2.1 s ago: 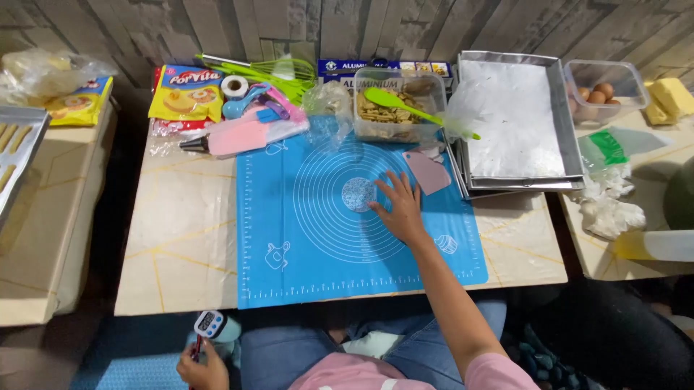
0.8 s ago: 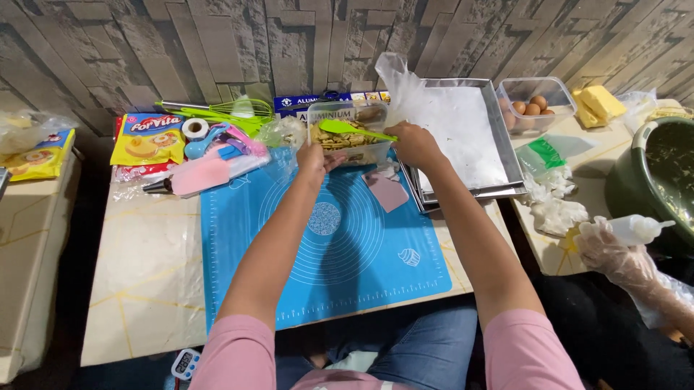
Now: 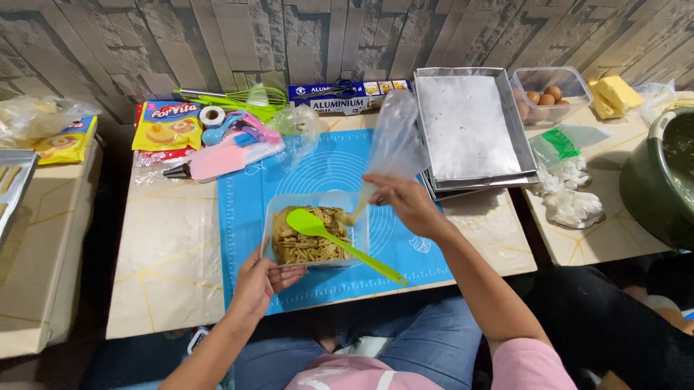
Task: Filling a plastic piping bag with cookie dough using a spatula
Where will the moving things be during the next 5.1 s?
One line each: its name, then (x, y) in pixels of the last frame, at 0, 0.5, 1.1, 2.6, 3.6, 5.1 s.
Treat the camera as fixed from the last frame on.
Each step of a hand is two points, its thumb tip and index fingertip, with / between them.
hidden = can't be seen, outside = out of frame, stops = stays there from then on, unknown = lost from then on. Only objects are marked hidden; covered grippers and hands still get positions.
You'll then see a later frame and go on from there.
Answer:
green silicone spatula: (342, 245) (341, 243) (341, 243) (347, 255) (376, 251) (357, 261)
clear piping bag with dough residue: (388, 157) (396, 123) (392, 170) (381, 198) stops
left hand: (278, 265)/(268, 243) (224, 264)/(233, 265) (246, 227)/(251, 213) (288, 210)/(321, 189) (287, 210)/(314, 181) (289, 203)/(314, 184)
right hand: (379, 186)/(361, 191) (418, 116)/(396, 139) (392, 177)/(391, 192) (355, 262)/(346, 256) (397, 263)/(375, 250) (365, 263)/(340, 253)

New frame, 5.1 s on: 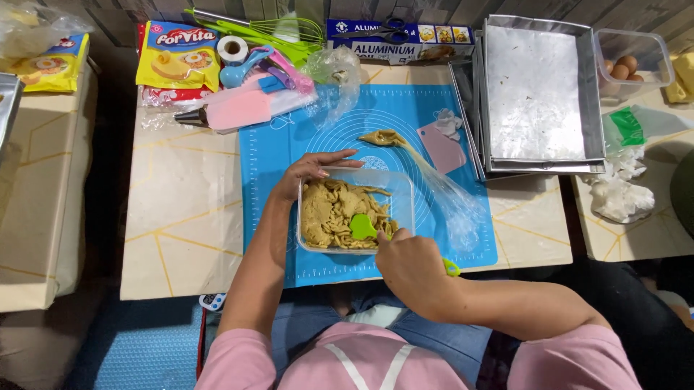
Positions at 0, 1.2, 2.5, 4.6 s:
green silicone spatula: (394, 242) (373, 239) (378, 256) (433, 198)
left hand: (327, 172)/(357, 152) (328, 167)/(342, 143) (324, 167)/(340, 155) outside/(407, 374)
right hand: (405, 246)/(377, 231) (394, 252)/(365, 228) (407, 279)/(371, 252) (440, 205)/(440, 218)

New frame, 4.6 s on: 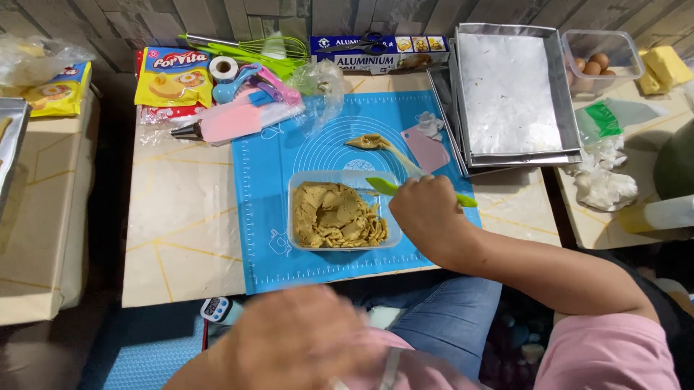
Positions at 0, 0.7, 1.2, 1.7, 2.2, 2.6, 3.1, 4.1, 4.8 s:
green silicone spatula: (414, 193) (407, 197) (420, 224) (393, 229) (388, 194) (422, 188) (380, 219) (389, 227) (371, 209)
left hand: (370, 365)/(384, 346) (339, 251)/(298, 206) stops
right hand: (422, 199)/(422, 211) (404, 200)/(411, 206) (419, 229)/(407, 221) (393, 235)/(386, 228) (386, 190)/(396, 203) (438, 189)/(416, 189) (383, 230)/(369, 223) (400, 234)/(375, 223) (379, 219)/(358, 209)

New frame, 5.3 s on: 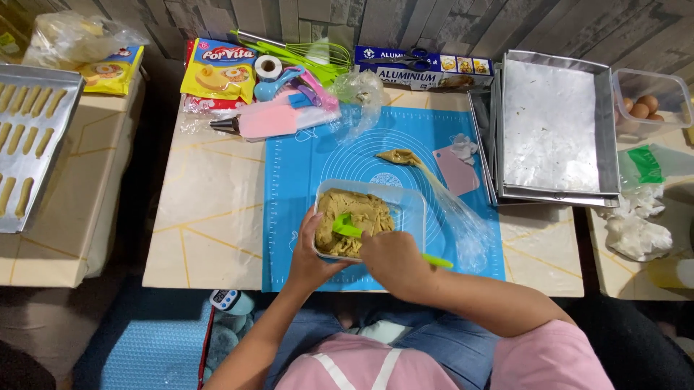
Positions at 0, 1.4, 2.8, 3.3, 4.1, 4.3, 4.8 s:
green silicone spatula: (382, 242) (395, 256) (461, 236) (447, 237) (405, 233) (422, 238) (365, 254)
left hand: (357, 258)/(320, 214) (354, 264)/(320, 215) (356, 260)/(315, 215) (355, 258)/(314, 215) (355, 257)/(315, 213) (355, 256)/(314, 213) (344, 249)/(313, 213)
right hand: (379, 247)/(373, 243) (403, 263)/(381, 242) (466, 243)/(435, 234) (442, 240)/(421, 235) (403, 235)/(396, 232) (419, 242)/(408, 241) (354, 254)/(349, 254)

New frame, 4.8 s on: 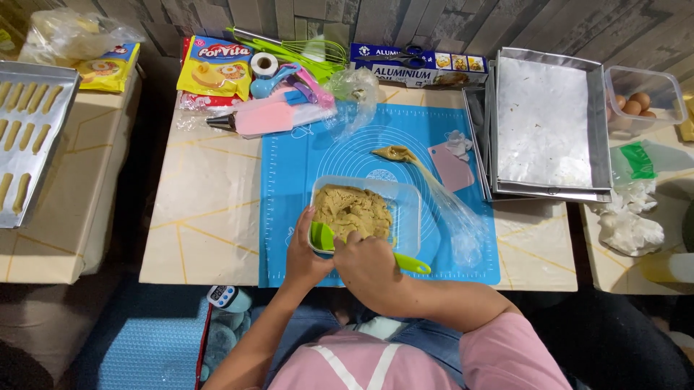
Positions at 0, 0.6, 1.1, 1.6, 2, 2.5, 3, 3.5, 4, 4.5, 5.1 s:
green silicone spatula: (363, 249) (381, 234) (373, 194) (399, 238) (424, 233) (402, 200) (375, 213) (408, 255) (390, 253) (435, 236) (409, 241)
left hand: (343, 244)/(311, 209) (352, 253)/(311, 207) stops
right hand: (352, 249)/(347, 249) (383, 241)/(361, 228) (359, 192)/(356, 196) (410, 247)/(386, 232) (441, 243)/(410, 224) (405, 197)/(383, 185) (368, 213)/(357, 203) (411, 261)/(390, 244) (387, 255)/(374, 241) (443, 241)/(414, 226) (409, 246)/(387, 229)

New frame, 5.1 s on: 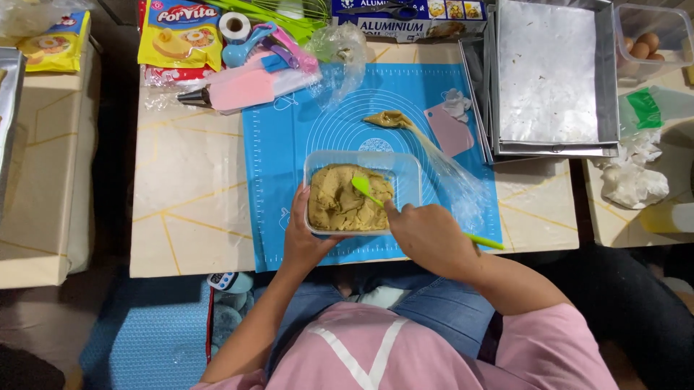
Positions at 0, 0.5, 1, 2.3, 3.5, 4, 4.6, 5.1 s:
green silicone spatula: (410, 214) (383, 210) (422, 218) (442, 191) (461, 187) (434, 186) (443, 189) (447, 194)
left hand: (352, 231)/(306, 187) (353, 229)/(306, 187) (352, 232)/(308, 190) (368, 388)/outside (364, 329)/(367, 325) (349, 235)/(306, 179) (342, 227)/(306, 178) (341, 227)/(307, 179)
right hand: (411, 220)/(387, 203) (375, 215)/(369, 210) (436, 222)/(406, 210) (439, 193)/(439, 204) (450, 180)/(452, 202) (410, 199)/(418, 197) (425, 203)/(426, 205) (436, 202)/(437, 213)

